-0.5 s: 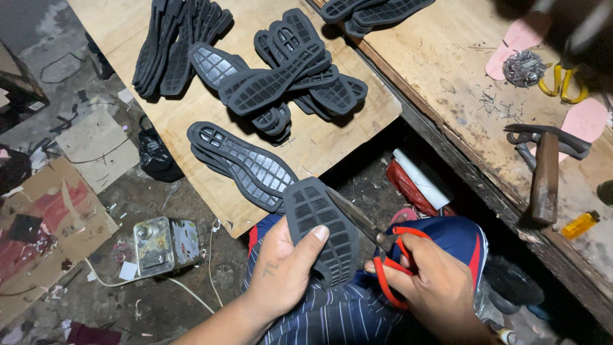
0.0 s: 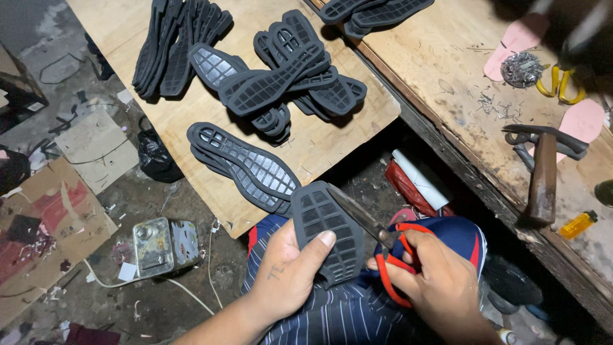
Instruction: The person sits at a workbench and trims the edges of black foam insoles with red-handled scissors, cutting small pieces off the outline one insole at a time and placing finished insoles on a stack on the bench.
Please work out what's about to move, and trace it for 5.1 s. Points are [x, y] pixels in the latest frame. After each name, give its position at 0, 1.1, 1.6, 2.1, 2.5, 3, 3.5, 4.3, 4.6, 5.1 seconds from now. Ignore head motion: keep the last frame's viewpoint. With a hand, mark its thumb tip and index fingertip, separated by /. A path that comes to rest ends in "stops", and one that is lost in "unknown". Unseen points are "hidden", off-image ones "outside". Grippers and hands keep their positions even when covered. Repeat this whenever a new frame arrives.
red-handled scissors: [385, 240] [390, 244] [387, 250] [394, 238] [387, 237] [404, 239] [395, 244] [389, 252] [391, 247] [390, 244]
black foam insole: hidden [176, 288] [176, 231] hidden hidden [242, 197] hidden hidden [144, 185] [197, 168]
left hand: [329, 236]/[343, 224] [252, 181]/[275, 175] [272, 211]/[270, 202] [292, 211]/[296, 178] [300, 220]/[307, 188] [258, 175]/[244, 157] [277, 213]/[292, 180] [286, 193]/[287, 179] [261, 183]/[256, 163] [276, 186]/[279, 187]
right hand: [375, 267]/[403, 235] [385, 270]/[396, 245] [377, 273]/[389, 244] [382, 270]/[413, 240] [379, 266]/[410, 234] [390, 266]/[403, 237] [384, 267]/[394, 243] [376, 272]/[388, 243] [381, 269]/[389, 242] [382, 267]/[390, 245]

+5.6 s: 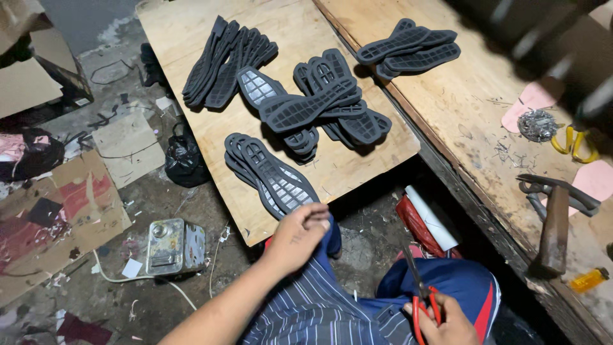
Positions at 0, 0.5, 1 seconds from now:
red-handled scissors: [421, 290] [431, 317] [462, 301]
black foam insole: [309, 106] [310, 109] [362, 224]
left hand: [326, 223]/[327, 210] [285, 126]/[285, 113] [318, 165]/[327, 157]
right hand: [404, 306]/[429, 293] [413, 322]/[435, 311] [442, 316]/[450, 289]

